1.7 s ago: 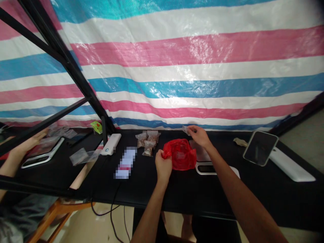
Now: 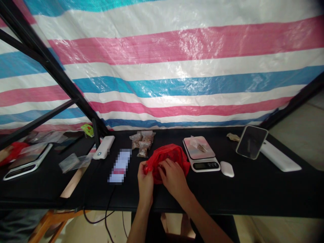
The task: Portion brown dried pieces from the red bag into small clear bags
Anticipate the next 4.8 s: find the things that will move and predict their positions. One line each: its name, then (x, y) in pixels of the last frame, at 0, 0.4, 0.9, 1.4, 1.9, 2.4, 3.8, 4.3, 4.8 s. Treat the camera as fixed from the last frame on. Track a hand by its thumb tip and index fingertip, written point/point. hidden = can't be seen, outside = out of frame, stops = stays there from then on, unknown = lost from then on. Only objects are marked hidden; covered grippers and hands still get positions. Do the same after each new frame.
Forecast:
red plastic bag: (168, 161) (163, 163) (166, 162) (166, 164) (162, 164) (162, 164) (168, 159) (167, 162) (167, 162)
small clear zip bag: (198, 146) (198, 146) (194, 139) (189, 154) (181, 177) (175, 172) (169, 162) (164, 166) (173, 164)
left hand: (153, 165)/(151, 164) (152, 165)/(142, 160) (170, 176)/(169, 164) (178, 178)/(180, 169) (185, 174)/(183, 165) (179, 175)/(175, 163) (165, 168)/(168, 164) (169, 165)/(168, 164) (171, 157)/(178, 162)
right hand: (161, 167)/(159, 167) (176, 154)/(173, 153) (188, 137)/(187, 138) (189, 134)/(188, 135) (181, 160)/(179, 160) (178, 175)/(172, 164) (179, 153)/(173, 149) (181, 140)/(179, 137) (179, 171)/(175, 165)

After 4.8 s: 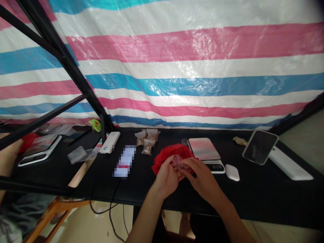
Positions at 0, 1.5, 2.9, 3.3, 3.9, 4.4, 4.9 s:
small clear zip bag: (177, 163) (184, 137) (193, 132) stops
small clear bag of dried pieces: (148, 146) (148, 146) (173, 146) (172, 148) (176, 149) (178, 155) (179, 159)
left hand: (176, 156)/(183, 161) (165, 151)/(164, 141) (172, 147)/(173, 138) (173, 148)/(175, 140) (175, 147)/(176, 140) (177, 148)/(179, 145) (175, 148)/(177, 151)
right hand: (184, 170)/(180, 164) (195, 133)/(194, 130) (178, 148)/(175, 142) (178, 146)/(175, 145) (183, 147)/(180, 145) (181, 148)/(178, 146) (186, 149)/(178, 151)

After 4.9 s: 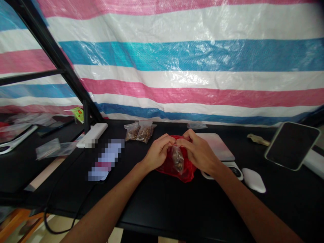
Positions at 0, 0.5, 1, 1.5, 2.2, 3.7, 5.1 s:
small clear bag of dried pieces: (178, 158) (174, 153) (180, 137) (179, 139) (175, 140) (172, 141) (175, 138)
left hand: (174, 142)/(176, 148) (170, 141)/(172, 143) (181, 167)/(182, 165) (183, 161)/(188, 160) (177, 142)/(173, 135) (176, 147)/(175, 140) (174, 144)/(175, 131)
right hand: (188, 145)/(177, 147) (179, 150)/(175, 135) (184, 139)/(180, 133) (185, 142)/(180, 131) (179, 148)/(176, 131) (176, 151)/(174, 143) (184, 141)/(179, 135)

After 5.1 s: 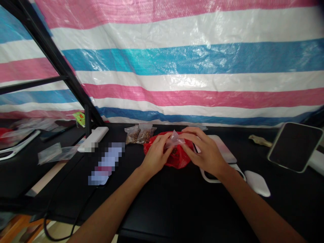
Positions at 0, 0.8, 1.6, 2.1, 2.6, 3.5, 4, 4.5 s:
small clear bag of dried pieces: (174, 140) (206, 128) (206, 130) stops
small clear bag of dried pieces: (145, 133) (154, 126) (169, 144) (174, 147) (175, 145) (179, 139) (174, 141) (175, 138)
left hand: (173, 147)/(174, 133) (154, 132)/(152, 122) (176, 146)/(172, 151) (176, 146)/(176, 152) (168, 147)/(166, 153) (172, 148)/(174, 143) (174, 149)/(173, 135) (175, 148)/(172, 133)
right hand: (184, 143)/(178, 137) (209, 126)/(207, 119) (176, 148)/(174, 149) (177, 147)/(176, 149) (183, 145)/(183, 147) (179, 142)/(181, 133) (178, 141)/(180, 140) (183, 140)/(181, 139)

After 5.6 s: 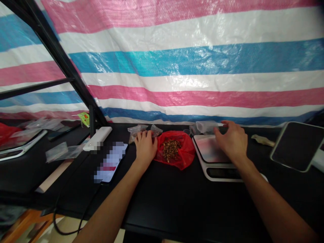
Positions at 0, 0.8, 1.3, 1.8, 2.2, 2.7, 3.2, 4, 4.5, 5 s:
small clear bag of dried pieces: (154, 131) (167, 132) (176, 140) (171, 141) (173, 140) (173, 140) (174, 141) (169, 137) (170, 136) (175, 139)
left hand: (155, 138)/(153, 135) (158, 136)/(158, 139) (169, 139)/(170, 138) (177, 145)/(177, 147) (176, 145)/(175, 152) (176, 147)/(178, 151) (173, 147)/(174, 149) (170, 137)/(164, 143) (173, 142)/(171, 138) (177, 149)/(173, 142)
right hand: (216, 128)/(221, 122) (195, 149)/(182, 150) (183, 139)/(180, 141) (178, 147)/(177, 148) (179, 148)/(177, 148) (179, 147)/(179, 149) (181, 142)/(179, 142) (182, 143)/(178, 142) (181, 144)/(180, 132) (180, 143)/(178, 135)

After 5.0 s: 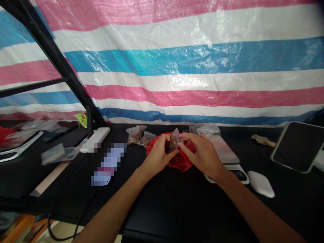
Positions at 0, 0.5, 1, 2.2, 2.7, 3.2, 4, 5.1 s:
small clear bag of dried pieces: (175, 140) (175, 139) (175, 137) (204, 130) (210, 128) stops
small clear bag of dried pieces: (147, 139) (147, 139) (147, 139) (147, 139) (150, 135) (152, 133) (173, 137) (175, 142)
left hand: (177, 151)/(173, 143) (178, 152)/(173, 140) (177, 149)/(171, 132) (148, 136)/(144, 132) (147, 136)/(149, 132) (150, 135)/(151, 131) (166, 139)/(167, 134) (171, 144)/(175, 144)
right hand: (180, 144)/(178, 137) (184, 144)/(181, 143) (186, 144)/(181, 141) (211, 127)/(211, 124) (208, 133)/(208, 130) (210, 132)/(207, 137) (218, 129)/(223, 136) (181, 145)/(178, 147)

